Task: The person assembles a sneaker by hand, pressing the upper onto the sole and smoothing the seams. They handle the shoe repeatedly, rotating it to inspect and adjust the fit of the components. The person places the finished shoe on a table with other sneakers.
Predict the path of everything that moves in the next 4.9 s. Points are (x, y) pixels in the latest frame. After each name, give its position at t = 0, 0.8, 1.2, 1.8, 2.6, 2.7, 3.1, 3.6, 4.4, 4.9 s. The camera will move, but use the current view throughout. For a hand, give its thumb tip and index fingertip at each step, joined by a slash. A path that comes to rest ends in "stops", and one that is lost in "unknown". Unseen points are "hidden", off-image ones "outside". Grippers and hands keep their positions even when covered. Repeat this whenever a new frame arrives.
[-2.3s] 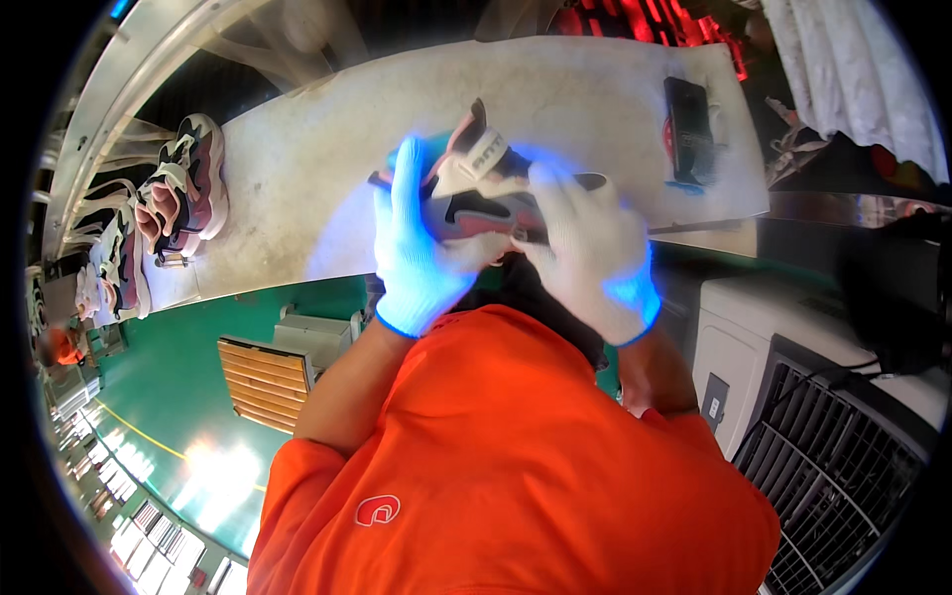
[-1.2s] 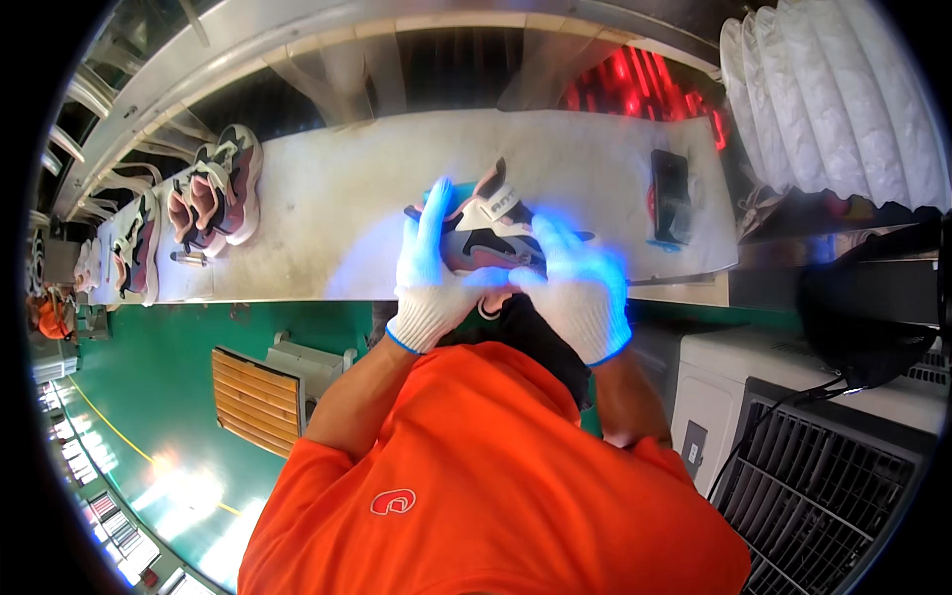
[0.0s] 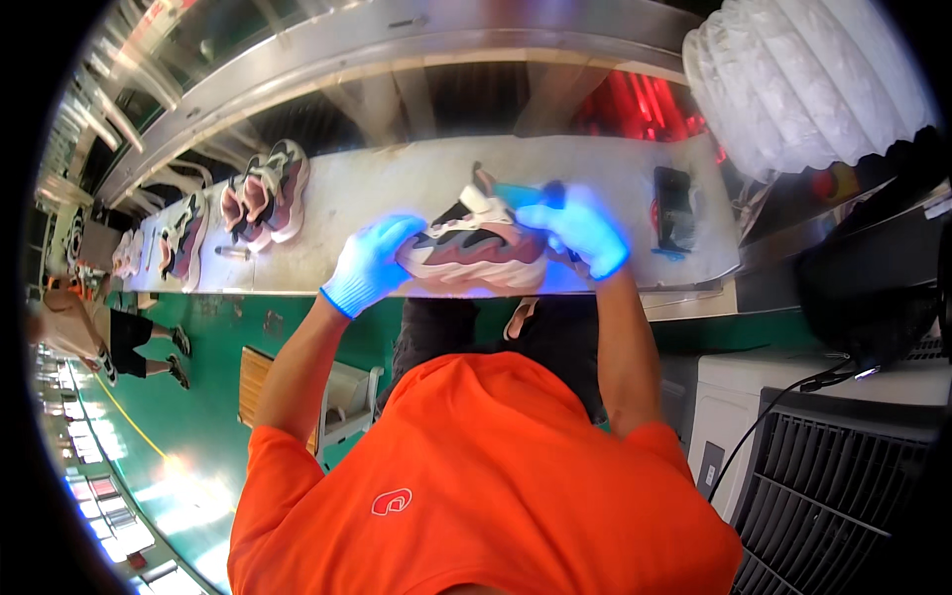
white, mauve and black sneaker: (476, 247) (486, 237) (501, 237) (512, 234) (518, 228) (519, 228) (537, 219) (532, 229) (508, 220) (433, 232)
white, mauve and black sneaker: hidden hidden (141, 262) (141, 262) (141, 262) (141, 262) (141, 262) (213, 228) (160, 280) (223, 266)
slim black-handled hand tool: (555, 201) (537, 192) (564, 209) (589, 204) (581, 206) (582, 206) (587, 211) (597, 215) (580, 212) (458, 226)
left hand: (420, 266)/(418, 219) (479, 281)/(475, 180) (496, 275)/(489, 189) (505, 274)/(497, 182) (502, 272)/(496, 185) (502, 272)/(497, 186) (421, 250)/(391, 179) (217, 234)/(198, 224) (188, 299)/(176, 290) (260, 287)/(253, 271)
right hand: (529, 208)/(531, 216) (508, 208)/(510, 211) (552, 199)/(540, 200) (587, 193)/(563, 181) (567, 198)/(555, 188) (568, 198)/(555, 188) (571, 197)/(561, 185) (584, 204)/(568, 194) (560, 193)/(554, 182) (427, 224)/(426, 191)

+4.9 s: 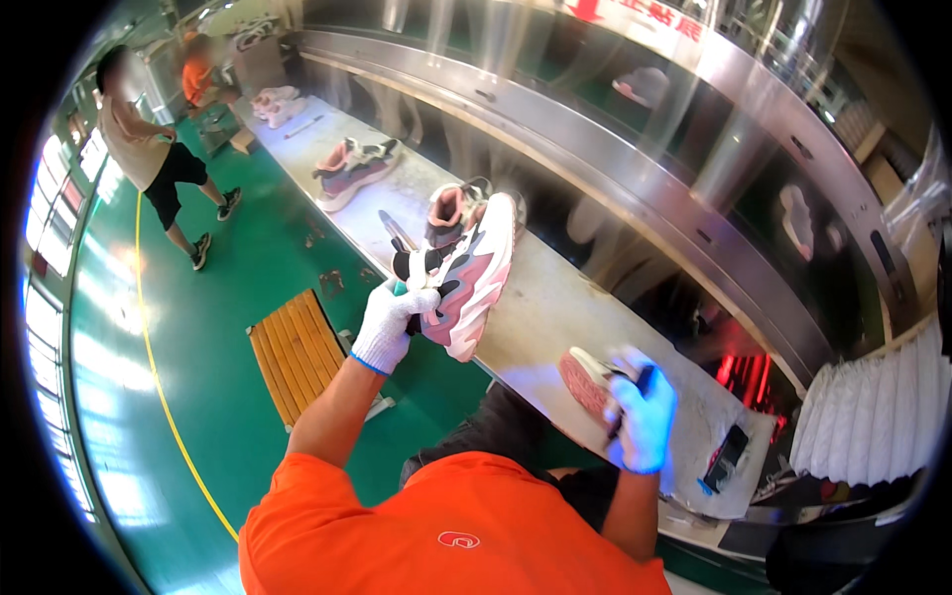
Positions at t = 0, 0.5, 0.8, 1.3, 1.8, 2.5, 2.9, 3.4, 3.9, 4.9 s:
white, mauve and black sneaker: (464, 277) (505, 305) (448, 317) (442, 334) (444, 362) (466, 322) (444, 313) (392, 330) (390, 319) (396, 317)
slim black-handled hand tool: (632, 397) (535, 334) (544, 352) (556, 375) (540, 361) (572, 383) (565, 392) (557, 400) stops
left hand: (435, 297)/(432, 275) (495, 352)/(477, 279) (436, 364)/(424, 302) (386, 366)/(404, 310) (366, 338)/(400, 319) (455, 311)/(491, 304) (421, 305)/(475, 304) (384, 315)/(447, 314) (381, 301)/(449, 291) (383, 298)/(416, 290)
right hand: (616, 381)/(625, 354) (505, 343)/(527, 291) (504, 352)/(531, 319) (538, 336)/(529, 333) (525, 341)/(507, 341) (562, 339)/(550, 337) (550, 362)/(542, 360) (537, 373)/(537, 368) stops

